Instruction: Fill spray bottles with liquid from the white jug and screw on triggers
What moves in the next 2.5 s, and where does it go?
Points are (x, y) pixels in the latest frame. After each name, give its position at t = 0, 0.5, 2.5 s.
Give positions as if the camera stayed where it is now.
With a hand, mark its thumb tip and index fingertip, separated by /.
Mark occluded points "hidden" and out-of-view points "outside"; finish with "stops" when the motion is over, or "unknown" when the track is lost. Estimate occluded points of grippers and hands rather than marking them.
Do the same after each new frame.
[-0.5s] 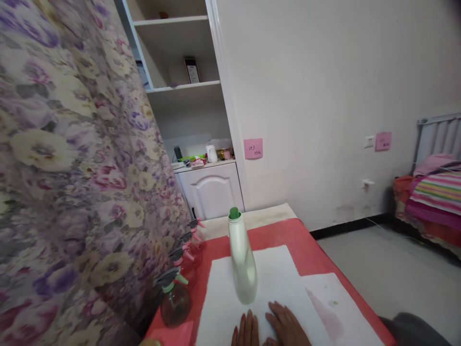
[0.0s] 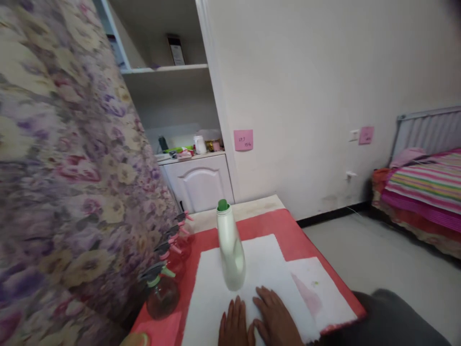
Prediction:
right hand: (263, 318)/(254, 301) (262, 321)/(258, 297) (272, 333)/(270, 332)

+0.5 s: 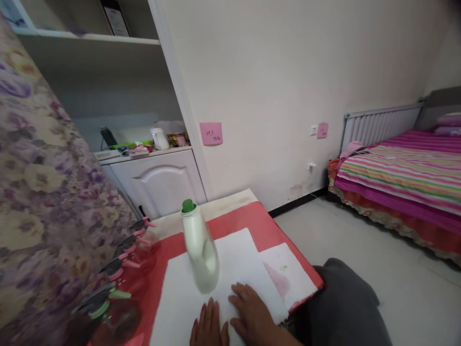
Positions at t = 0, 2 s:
right hand: (236, 322)/(231, 298) (244, 334)/(243, 332)

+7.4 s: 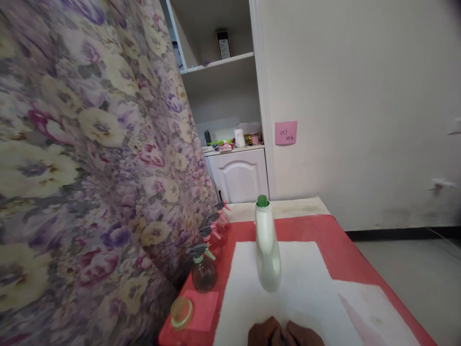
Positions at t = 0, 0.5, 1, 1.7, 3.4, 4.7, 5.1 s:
green spray bottle: (205, 275) (205, 275) (205, 275) (205, 275) (224, 291) (297, 333) (297, 336)
grey and green spray trigger with tube: (199, 252) (199, 252) (199, 252) (199, 252) (211, 257) (279, 288) (277, 294)

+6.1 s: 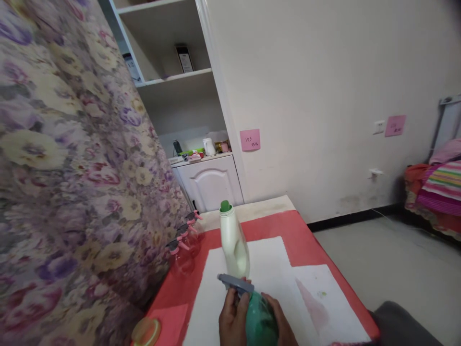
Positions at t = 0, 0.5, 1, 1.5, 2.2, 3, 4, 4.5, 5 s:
green spray bottle: (261, 321) (261, 324) (261, 325) (262, 324) (242, 317) hidden hidden (233, 290) (231, 286)
grey and green spray trigger with tube: (236, 284) (212, 277) (172, 272) (207, 283) (203, 287) stops
white jug with green spout: (234, 243) (234, 243) (234, 243) (234, 243) (234, 243) (231, 248) (275, 264) (282, 276) (282, 276)
left hand: (248, 292)/(245, 285) (221, 284)/(221, 275) (180, 277)/(179, 265) (205, 292)/(206, 288) (216, 316)/(219, 297) unknown
right hand: outside/(263, 297) outside/(266, 299) outside/(267, 301) outside/(267, 301) (242, 340)/(249, 296) (230, 270)/(232, 259) (273, 262)/(284, 273) (282, 283)/(291, 289) (291, 286)/(296, 303)

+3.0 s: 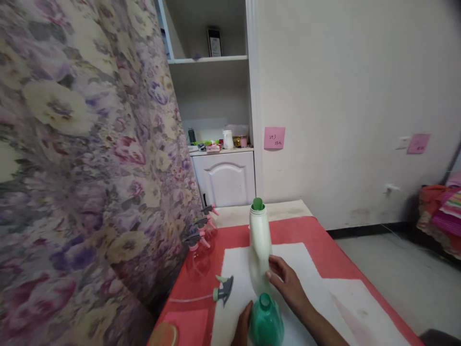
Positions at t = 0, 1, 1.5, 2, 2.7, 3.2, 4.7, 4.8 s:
green spray bottle: hidden hidden (261, 294) (260, 289) (260, 283) (258, 283) stops
white jug with green spout: (261, 247) (316, 270) (325, 284) (325, 284) (326, 280) (314, 272) (332, 277) (331, 277)
right hand: (267, 272)/(265, 259) (321, 268)/(332, 282) (333, 293)/(340, 301) (347, 298)/(347, 317) (350, 292)/(350, 319) (323, 270)/(336, 286) (314, 273)/(329, 274) (312, 272)/(328, 273)

